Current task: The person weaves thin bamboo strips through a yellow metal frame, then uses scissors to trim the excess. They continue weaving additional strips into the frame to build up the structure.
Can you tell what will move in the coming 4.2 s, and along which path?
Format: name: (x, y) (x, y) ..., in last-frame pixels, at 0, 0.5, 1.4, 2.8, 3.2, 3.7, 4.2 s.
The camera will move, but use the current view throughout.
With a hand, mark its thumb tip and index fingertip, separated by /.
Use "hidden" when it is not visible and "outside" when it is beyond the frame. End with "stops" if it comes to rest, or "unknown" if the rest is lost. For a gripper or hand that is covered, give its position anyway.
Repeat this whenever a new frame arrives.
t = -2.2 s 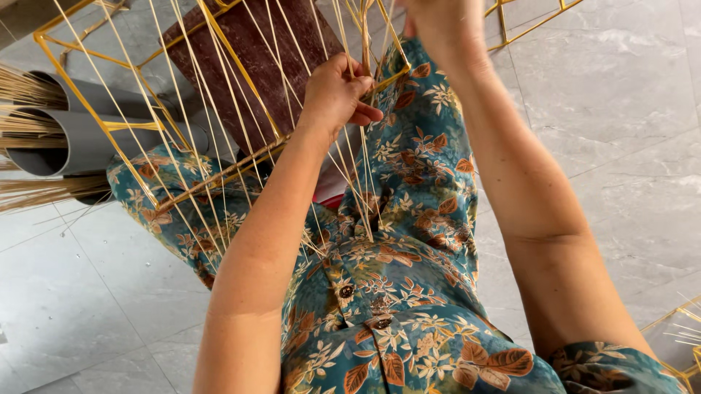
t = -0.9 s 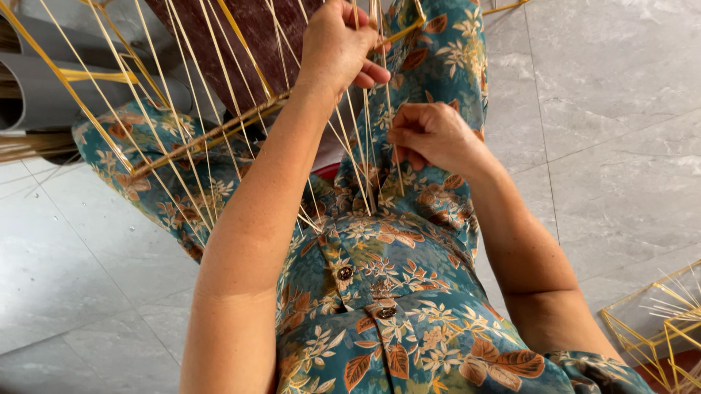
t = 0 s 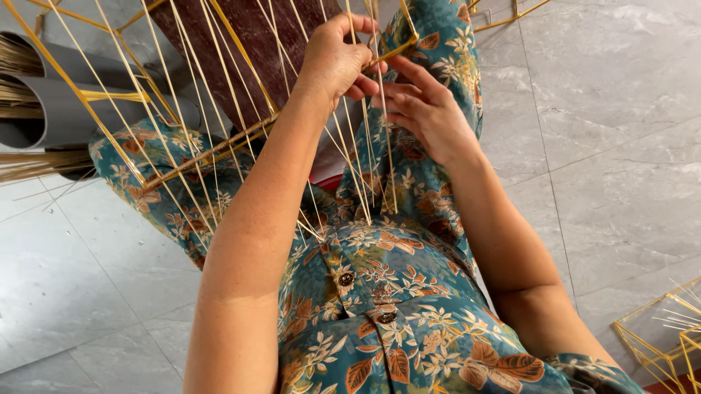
yellow metal frame with bamboo strips: (225, 55) (225, 44) (219, 44) (220, 40) (220, 38) stops
thin bamboo strip: (381, 88) (386, 81) (383, 67) (382, 73) (382, 72) (383, 69) (388, 71)
flat brown binding strip: hidden (376, 40) (387, 17) (392, 6) (405, 60) (439, 63) (417, 36)
left hand: (366, 54)/(372, 30) (372, 52)/(380, 50) (384, 47)/(365, 39) (389, 38)/(381, 36) (386, 44)/(387, 56) (367, 28)/(376, 22) (385, 33)/outside
right hand: (397, 95)/(393, 62) (376, 70)/(369, 53) outside (428, 7)/(403, 22) (410, 63)/(400, 58) (429, 35)/(425, 48) outside/(397, 6)

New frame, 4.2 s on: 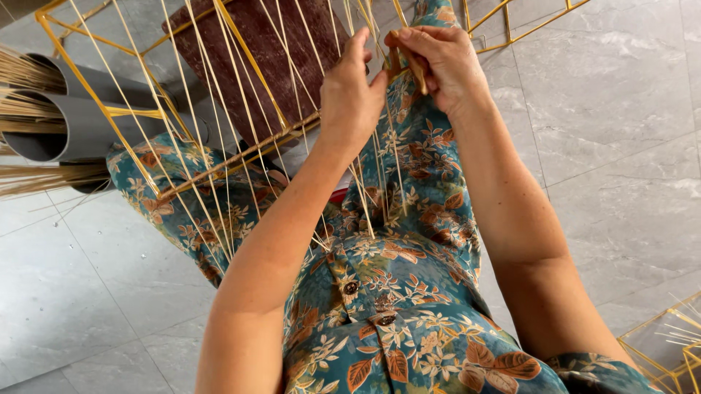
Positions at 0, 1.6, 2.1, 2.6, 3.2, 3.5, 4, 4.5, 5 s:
yellow metal frame with bamboo strips: (232, 63) (301, 4) outside outside (304, 0) (306, 1) (301, 1) outside (249, 16)
thin bamboo strip: (387, 98) (388, 3) (388, 3) (388, 3) (388, 3) (388, 3) (388, 3) (388, 3) hidden
thin bamboo strip: hidden hidden hidden hidden hidden hidden outside (8, 10) (142, 68)
flat brown binding strip: (414, 66) (437, 25) (445, 34) (445, 38) (442, 39) (442, 42) (438, 42) hidden hidden
left hand: (384, 63)/(366, 26) (37, 116)/(34, 109) outside unknown
right hand: (407, 28)/(395, 39) (459, 22)/(454, 21) (463, 27)/(454, 27) (458, 26)/(451, 32) (454, 24)/(448, 31) (454, 24)/(448, 30) (454, 23)/(448, 24) (468, 1)/outside (242, 49)/(227, 11)

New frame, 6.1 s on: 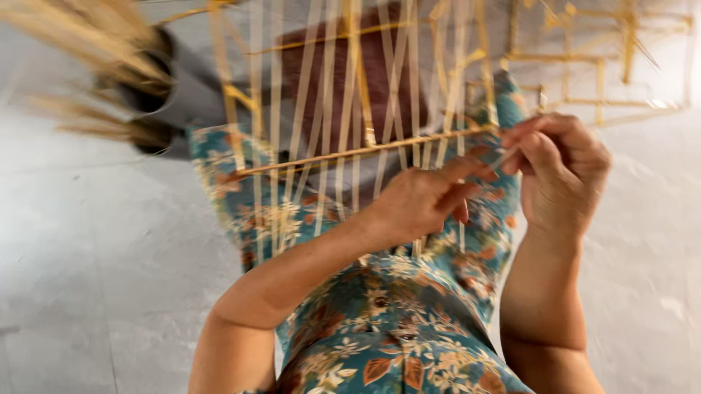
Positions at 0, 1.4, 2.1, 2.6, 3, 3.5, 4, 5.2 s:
yellow metal frame with bamboo strips: (356, 77) (340, 87) (346, 81) (316, 99) (318, 105) (319, 103) (320, 95) (317, 88)
thin bamboo strip: (502, 159) (480, 73) (468, 63) (445, 138) (452, 156) (448, 159) (443, 153) (447, 144)
flat brown binding strip: hidden hidden (445, 93) hidden hidden hidden hidden (467, 145)
left hand: (477, 190)/(488, 163) (458, 125)/(458, 123) (457, 112)/(462, 125) (440, 125)/(431, 116) (435, 124)/(438, 116) (437, 123)/(442, 121) (437, 125)/(441, 126) (438, 129)/(445, 128)
right hand: (550, 130)/(541, 132) (502, 39)/(494, 49) (469, 87)/(475, 64) (451, 163)/(447, 166) (460, 173)/(460, 177) (447, 176)/(448, 182) (460, 166)/(452, 152) (479, 146)/(477, 150)

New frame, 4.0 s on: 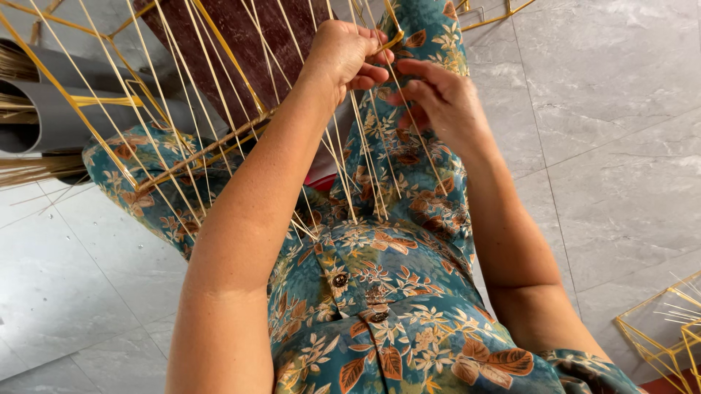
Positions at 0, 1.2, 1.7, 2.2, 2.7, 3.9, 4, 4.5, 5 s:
yellow metal frame with bamboo strips: (219, 49) (208, 41) (211, 41) (205, 39) (210, 37) (207, 39) (208, 39) (208, 38) (208, 44)
thin bamboo strip: (392, 71) (392, 60) (391, 57) (388, 58) (389, 51) (386, 58) (387, 57) (388, 53) (387, 59)
flat brown binding strip: hidden (417, 53) (401, 12) (404, 54) (422, 44) (406, 56) (404, 57) (435, 39) outside
left hand: (375, 38)/(382, 38) (377, 44)/(385, 39) (394, 44)/(380, 28) (391, 53)/(391, 46) (368, 28)/(367, 10) (399, 44)/(393, 50) (396, 41)/(395, 48) (397, 36)/(392, 26) (393, 35)/(389, 43)
right hand: (412, 83)/(400, 68) (431, 48)/(432, 55) outside/(392, 5) (412, 60)/(406, 46) (424, 30)/(418, 45) (413, 58)/(411, 43) (407, 69)/(407, 54) (433, 7)/(424, 24) (420, 0)/outside

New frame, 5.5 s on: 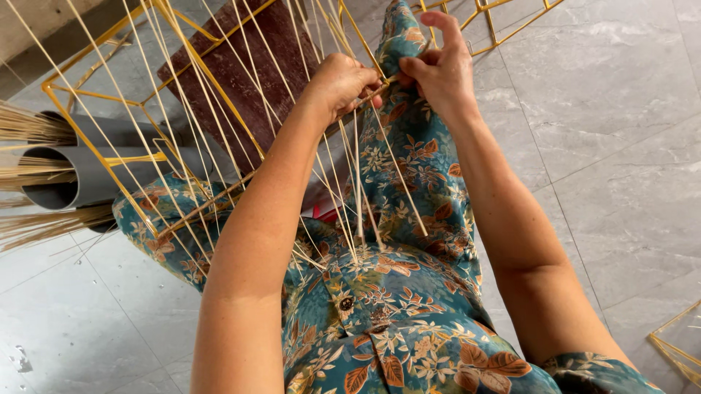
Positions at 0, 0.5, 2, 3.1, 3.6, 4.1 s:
yellow metal frame with bamboo strips: (217, 107) (208, 90) (203, 24) (211, 93) (207, 90) (206, 85)
thin bamboo strip: (370, 98) hidden hidden (339, 97) (352, 89) (354, 92)
left hand: (377, 75)/(379, 84) (394, 83)/(391, 58) (361, 49)/(353, 50) (374, 59)/(378, 36) (364, 57)/(374, 35) (369, 50)/(380, 28)
right hand: (404, 62)/(417, 31) (422, 66)/(424, 54) (354, 67)/(379, 55) (384, 77)/(390, 72) (383, 81)/(390, 74) (393, 67)/(396, 68)

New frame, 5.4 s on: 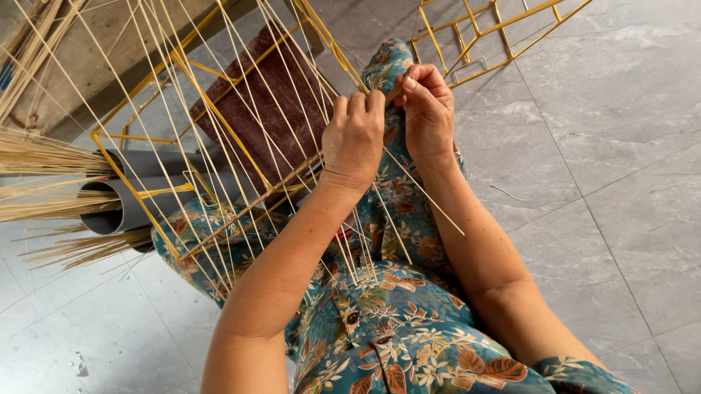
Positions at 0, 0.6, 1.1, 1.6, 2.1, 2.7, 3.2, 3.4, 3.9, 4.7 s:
yellow metal frame with bamboo strips: (228, 123) (228, 116) (248, 118) (261, 114) (247, 119) (247, 119) (259, 118) (257, 116) (260, 112) (90, 174)
thin bamboo strip: (378, 142) (379, 135) (370, 115) (370, 115) (370, 115) (370, 115) hidden hidden hidden hidden
flat brown binding strip: (394, 95) (390, 96) (401, 90) (414, 78) (385, 97) (385, 97) (385, 97) (385, 97) (385, 97) hidden
left hand: (369, 111)/(371, 107) (376, 107)/(376, 103) (415, 356)/(410, 314) outside (154, 187)/(117, 173) (215, 157)/(166, 152) (219, 145)/(236, 139) (215, 121)/(234, 119) (239, 36)/(260, 56) outside/(129, 32)
right hand: (409, 78)/(412, 76) (407, 80)/(408, 83) (434, 69)/(428, 66) (458, 59)/(449, 60) (416, 54)/(418, 36) (321, 48)/outside (299, 17)/(306, 24) (282, 32)/(286, 39) (254, 65)/(250, 59) (312, 19)/outside

